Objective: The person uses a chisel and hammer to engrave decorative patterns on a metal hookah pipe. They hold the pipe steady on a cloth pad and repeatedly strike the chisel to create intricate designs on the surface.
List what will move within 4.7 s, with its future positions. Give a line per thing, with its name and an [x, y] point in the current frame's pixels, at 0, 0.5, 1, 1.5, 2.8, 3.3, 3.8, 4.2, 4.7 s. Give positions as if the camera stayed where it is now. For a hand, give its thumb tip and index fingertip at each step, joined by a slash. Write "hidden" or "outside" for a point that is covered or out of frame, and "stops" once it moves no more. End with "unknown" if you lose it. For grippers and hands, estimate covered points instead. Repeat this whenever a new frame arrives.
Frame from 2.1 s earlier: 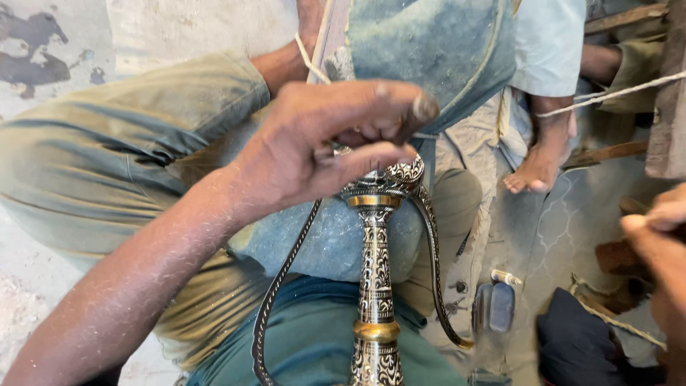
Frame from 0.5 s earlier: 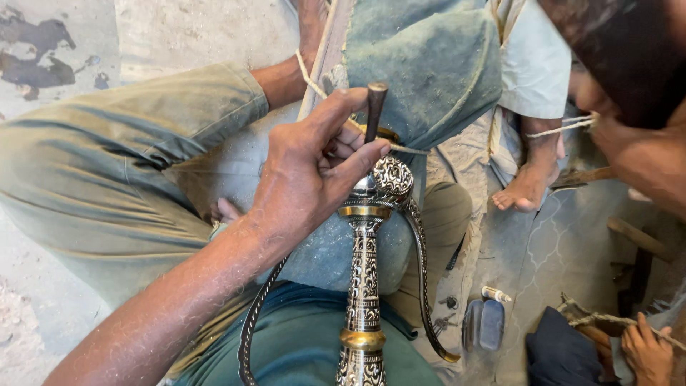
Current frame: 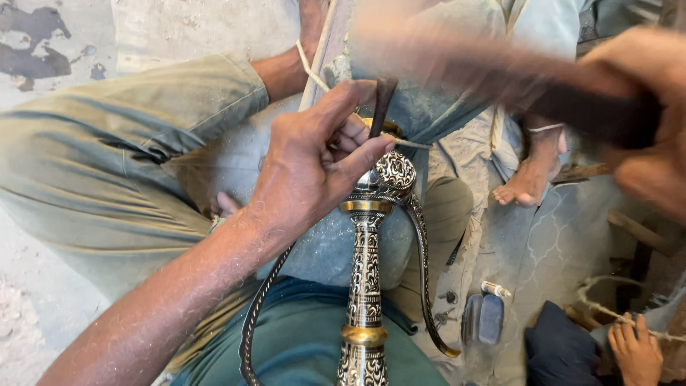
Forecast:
small dark metal chisel: [379, 113] [375, 118] [383, 114] [383, 116] [219, 133] [408, 147] [431, 175] [431, 178] [390, 156]
dark wooden mallet stick: [509, 75] [521, 60] [626, 59] [632, 64] [563, 157] [626, 279] [587, 166] [614, 159] [659, 151]
left hand: [385, 150]/[376, 96] [383, 149]/[371, 102] [387, 148]/[374, 108] [389, 150]/[379, 99] [241, 152]/[228, 132] [395, 180]/[418, 126] [407, 199]/[448, 154] [406, 197]/[441, 159] [384, 185]/[387, 143]
right hand: [579, 128]/[573, 53] [558, 131]/[560, 82] [590, 153]/[555, 106] [571, 145]/[557, 85] [501, 235]/[528, 192] [560, 287]/[579, 245] [521, 266]/[552, 236] [524, 235]/[559, 215] [527, 234]/[556, 207]

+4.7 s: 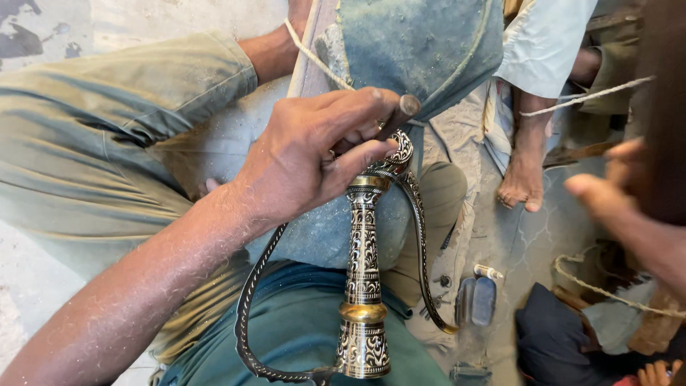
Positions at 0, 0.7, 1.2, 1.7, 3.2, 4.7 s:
small dark metal chisel: [396, 119] [369, 129] [351, 136] [196, 79] [437, 161] [429, 151]
dark wooden mallet stick: [667, 118] [510, 133] [539, 143] [455, 200] [555, 191] [582, 171]
left hand: [390, 150]/[393, 105] [383, 158]/[355, 147] [378, 145]/[363, 124] [226, 108]/[216, 83] [408, 173]/[449, 151] [410, 166]/[446, 133]
right hand: [532, 209]/[561, 181] [545, 195]/[570, 169] [552, 191]/[575, 171] [422, 228]/[430, 220] [496, 226]/[515, 211] [516, 208]/[547, 182]

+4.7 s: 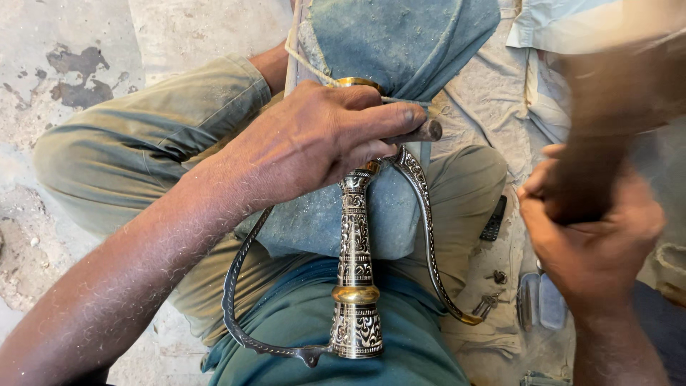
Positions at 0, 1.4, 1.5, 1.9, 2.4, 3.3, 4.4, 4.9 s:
small dark metal chisel: [407, 135] [403, 133] [401, 134] [406, 132] [398, 139] [176, 154] [395, 122] [392, 129]
dark wooden mallet stick: [600, 129] [648, 161] [525, 149] [519, 150] [555, 138] [480, 178] [669, 175] [533, 169]
left hand: [392, 153]/[420, 114] [386, 151]/[410, 109] [386, 151]/[409, 113] [386, 153]/[410, 114] [383, 154]/[410, 116] [178, 172]/[169, 146] [380, 144]/[412, 94] [379, 149]/[412, 107]
right hand: [529, 184]/[558, 148] [567, 206]/[597, 173] [563, 208]/[592, 170] [551, 200]/[568, 176] [548, 184]/[566, 164] [455, 214]/[464, 191] [560, 226]/[589, 191] [536, 220]/[566, 189]

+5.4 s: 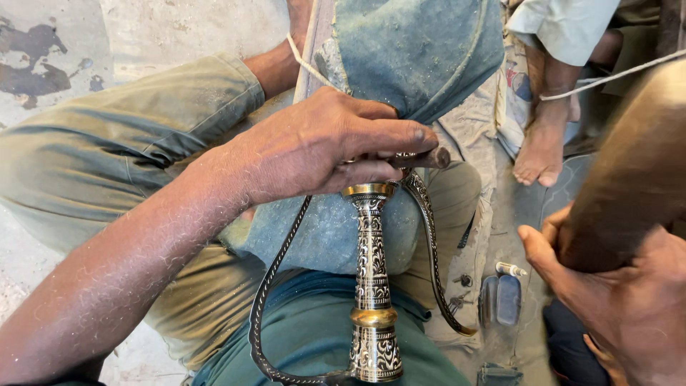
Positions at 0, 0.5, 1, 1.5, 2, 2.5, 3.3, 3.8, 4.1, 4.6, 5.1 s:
small dark metal chisel: [414, 160] [415, 156] [415, 151] [412, 130] [414, 136] [416, 139] [249, 87] [464, 139] [456, 139] [447, 139] [452, 144]
dark wooden mallet stick: [630, 172] [528, 196] [592, 163] [624, 221] [641, 226] [642, 219] [439, 219] [519, 195] [527, 173] [567, 170] [515, 157]
left hand: [394, 182]/[433, 144] [393, 175]/[432, 139] [396, 175]/[434, 135] [397, 158]/[427, 104] [395, 165]/[427, 112] [394, 166]/[420, 117] [275, 121]/[257, 92] [448, 165]/[483, 127] [444, 158]/[467, 122] [431, 163]/[459, 119] [434, 166]/[461, 128]
right hand: [527, 240]/[554, 222] [546, 260]/[557, 240] [554, 237]/[578, 239] [576, 213]/[582, 196] [563, 226]/[578, 201] [562, 223]/[586, 200] [415, 236]/[423, 228] [453, 246]/[475, 218] [488, 223]/[508, 205] [520, 194]/[542, 166] [487, 207]/[494, 184]

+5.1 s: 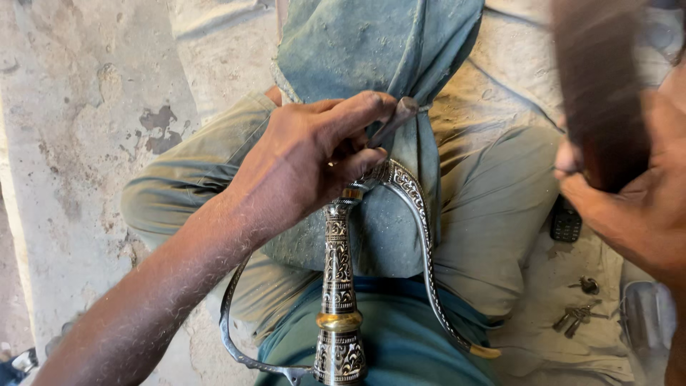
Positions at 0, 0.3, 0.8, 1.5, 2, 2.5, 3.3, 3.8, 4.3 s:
small dark metal chisel: [390, 124] [393, 125] [392, 128] [392, 131] [393, 134] [394, 137] [390, 142] [391, 146] [390, 154]
dark wooden mallet stick: [602, 86] [521, 102] [599, 98] [518, 107] [596, 103] [515, 111] [511, 120] [607, 115] [503, 147]
left hand: [378, 155]/[394, 102] [381, 156]/[397, 106] [378, 162]/[394, 112] [382, 159]/[403, 110] [381, 161]/[397, 115] [380, 166]/[395, 121] [376, 166]/[393, 122] [379, 169]/[403, 123] [378, 174]/[397, 131]
right hand: [567, 175]/[566, 140] [558, 177]/[569, 144] [546, 173]/[552, 143] [541, 172]/[555, 144] [541, 184]/[553, 163] [538, 176]/[550, 150] [537, 179]/[554, 150] [524, 175]/[541, 157] [542, 183]/[557, 170]

